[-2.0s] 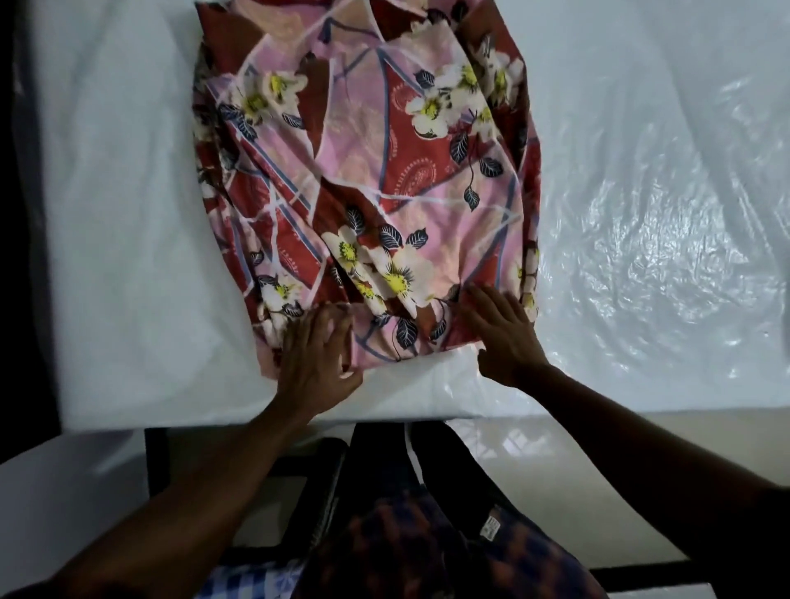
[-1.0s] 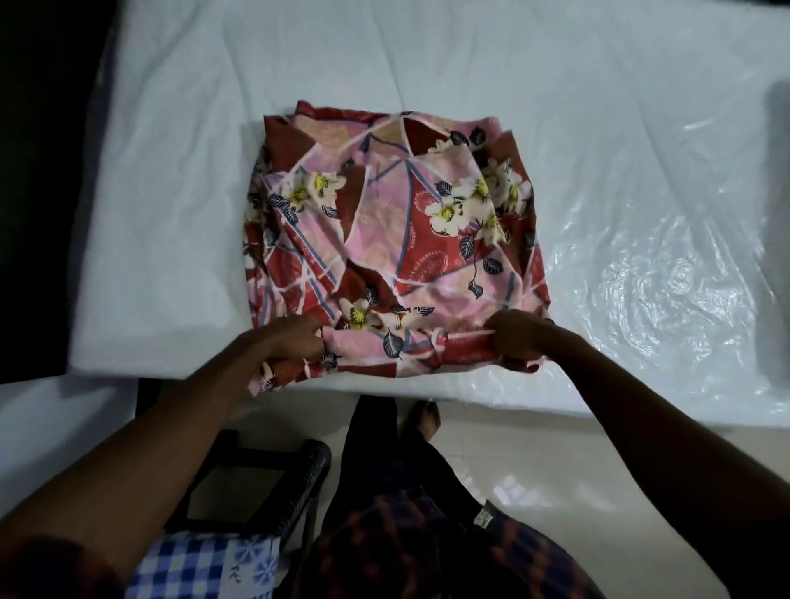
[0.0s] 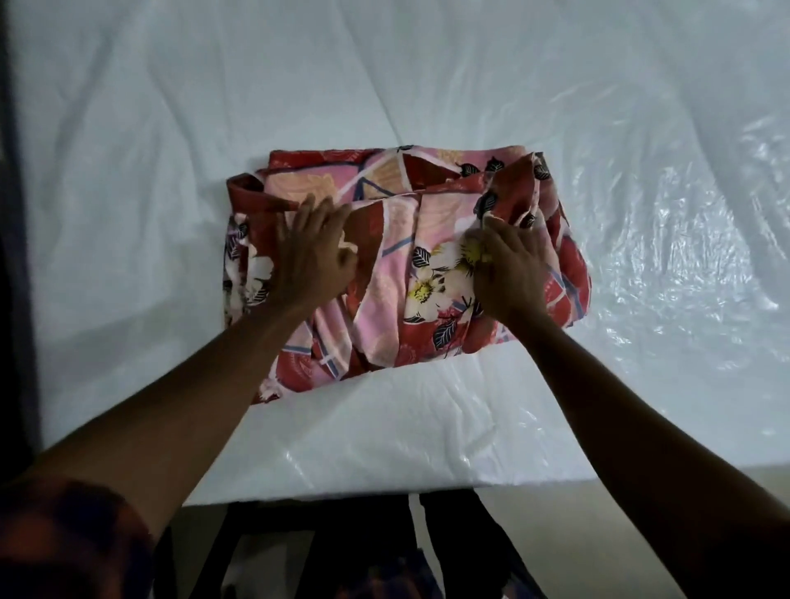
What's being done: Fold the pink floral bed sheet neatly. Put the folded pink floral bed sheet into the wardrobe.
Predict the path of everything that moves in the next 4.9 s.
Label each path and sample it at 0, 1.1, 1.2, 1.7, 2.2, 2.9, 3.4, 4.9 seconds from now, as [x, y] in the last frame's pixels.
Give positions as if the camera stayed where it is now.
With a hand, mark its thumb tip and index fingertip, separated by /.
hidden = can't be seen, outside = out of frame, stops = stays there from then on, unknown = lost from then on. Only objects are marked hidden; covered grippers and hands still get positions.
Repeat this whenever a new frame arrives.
pink floral bed sheet: [401, 266] [402, 237] [400, 233] [397, 238] [357, 196] [314, 245] [324, 253] outside
left hand: [347, 256]/[344, 213] [378, 205]/[365, 162] [409, 239]/[396, 189] [426, 257]/[406, 212] [291, 186]/[308, 170] [299, 244]/[231, 218] [293, 229]/[294, 232] outside
right hand: [486, 268]/[477, 235] [427, 184]/[441, 148] [438, 196]/[455, 163] [511, 269]/[528, 292] [353, 255]/[344, 241] [390, 256]/[418, 237] [354, 231]/[355, 222] outside

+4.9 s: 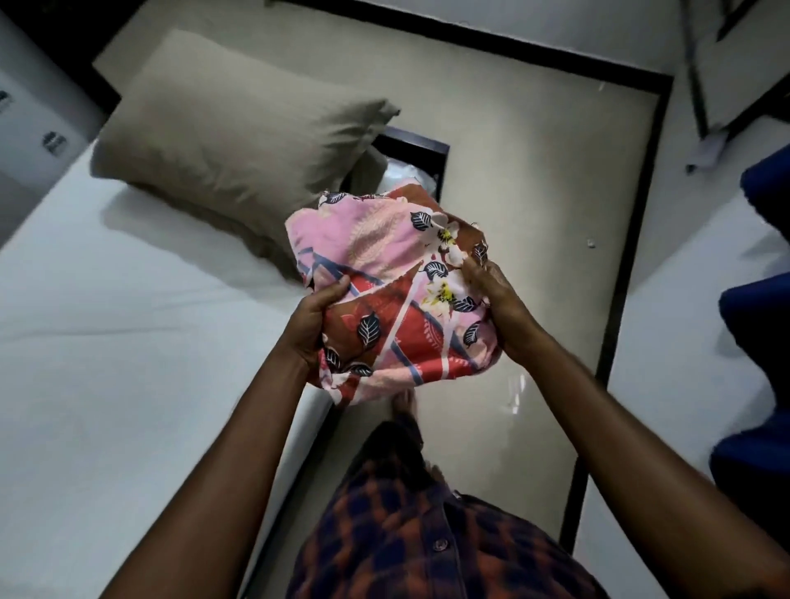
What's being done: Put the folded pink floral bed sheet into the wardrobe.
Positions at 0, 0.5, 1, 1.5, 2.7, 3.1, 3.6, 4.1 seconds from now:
pink floral bed sheet: [395, 294] [480, 105] outside outside outside outside outside outside
left hand: [354, 284]/[366, 284] [457, 68]/[461, 79] outside outside outside outside outside outside
right hand: [459, 262]/[455, 263] [530, 75]/[520, 97] outside outside outside outside outside outside

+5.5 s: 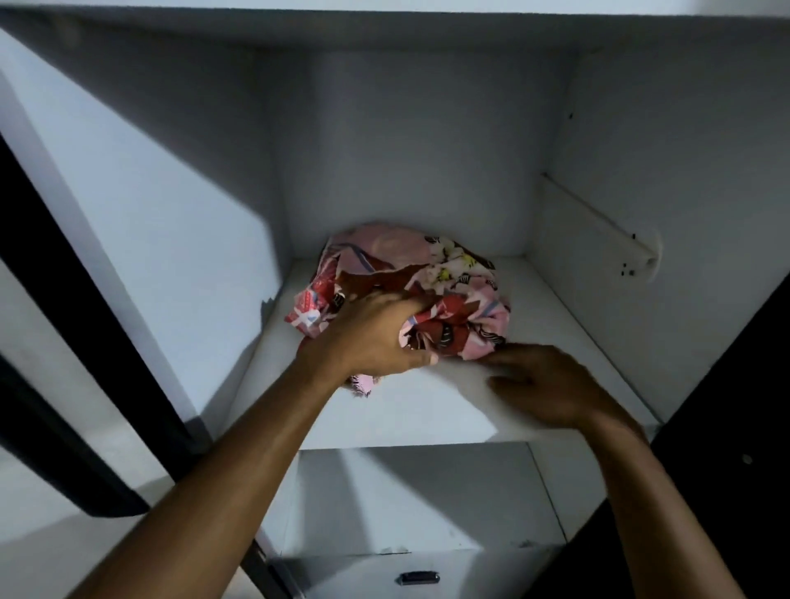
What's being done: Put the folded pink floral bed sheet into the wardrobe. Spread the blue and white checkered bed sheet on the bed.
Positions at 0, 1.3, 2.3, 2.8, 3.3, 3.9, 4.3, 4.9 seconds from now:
pink floral bed sheet: [401, 294] [454, 349] hidden hidden hidden hidden hidden hidden
left hand: [435, 352]/[431, 308] outside outside unknown
right hand: [492, 375]/[472, 356] outside unknown

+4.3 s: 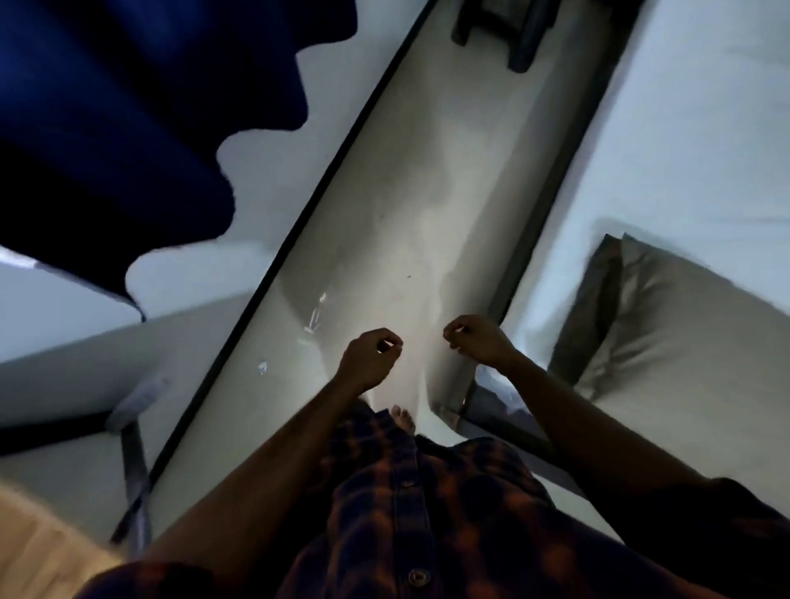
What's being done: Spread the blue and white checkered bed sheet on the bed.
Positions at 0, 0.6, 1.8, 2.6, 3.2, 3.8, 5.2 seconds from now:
left hand: [398, 351]/[404, 350] [421, 107]/[424, 110] outside outside outside outside outside
right hand: [446, 334]/[445, 338] [508, 141]/[506, 147] outside outside outside outside outside

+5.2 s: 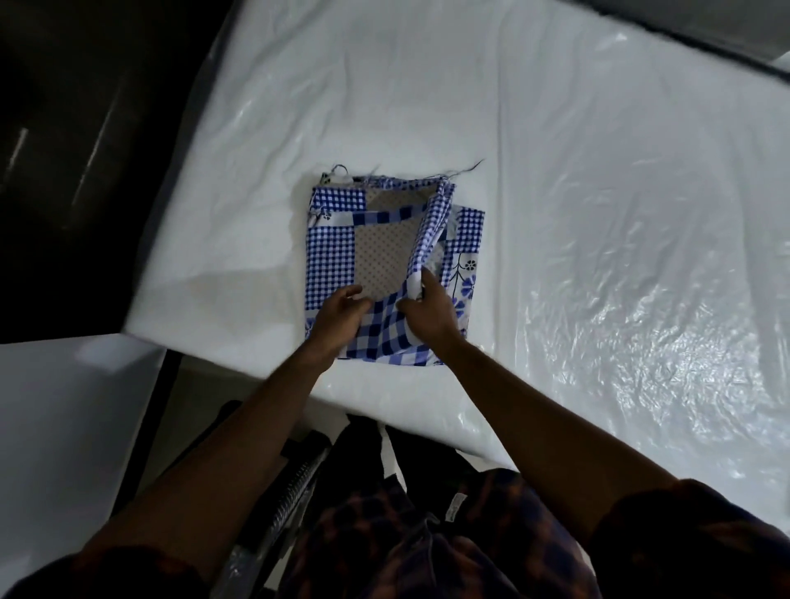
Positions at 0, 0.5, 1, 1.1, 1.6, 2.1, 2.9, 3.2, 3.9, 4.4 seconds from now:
blue and white checkered bed sheet: [393, 269] [340, 262] [297, 264] [304, 267] [307, 257] [416, 225] [411, 228] [395, 229] [479, 278] [481, 274]
left hand: [369, 296]/[363, 286] [231, 237]/[226, 235] [212, 271]/[200, 239] [246, 297]/[250, 262] [296, 334]/[307, 286] [377, 275]/[365, 254] [331, 299]/[317, 297] [411, 302]/[393, 303] [629, 447]/[617, 435] [442, 363]/[435, 357]
right hand: [400, 299]/[408, 272] [290, 295]/[302, 274] [386, 337]/[405, 348] [390, 331]/[404, 350] [412, 322]/[409, 331] [515, 175]/[530, 175] [397, 264]/[408, 265] [398, 203]/[432, 188] [664, 336]/[659, 330] [521, 370]/[517, 366]

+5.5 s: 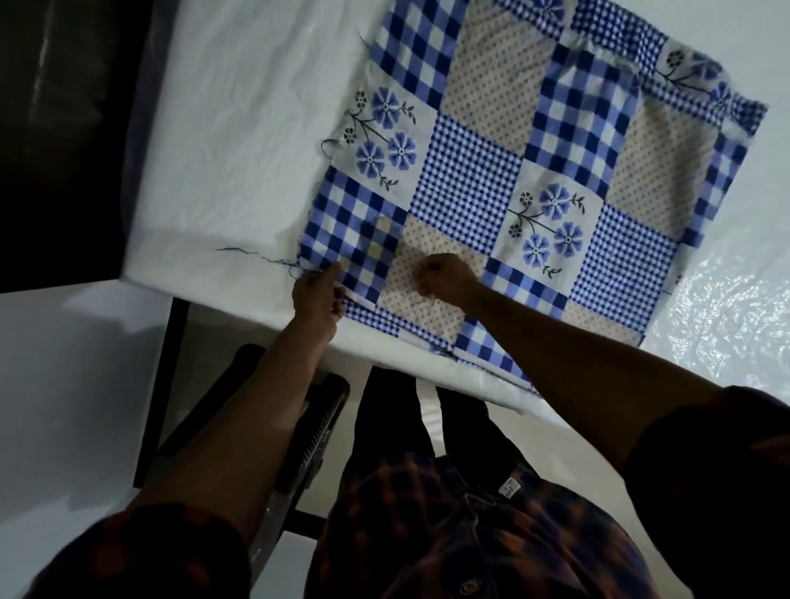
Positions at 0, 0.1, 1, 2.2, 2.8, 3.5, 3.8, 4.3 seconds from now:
blue and white checkered bed sheet: [518, 185] [519, 187] [572, 224] [693, 281] [660, 255] [664, 242] [681, 238] [654, 156]
left hand: [342, 267]/[336, 278] [347, 262]/[341, 268] outside [672, 291]/[708, 248] [709, 232]/[732, 191] [728, 190]/[753, 153] [748, 183]/[761, 173] [731, 53]/[717, 42]
right hand: [417, 279]/[416, 286] [418, 279]/[415, 287] outside [771, 327]/outside outside outside outside outside

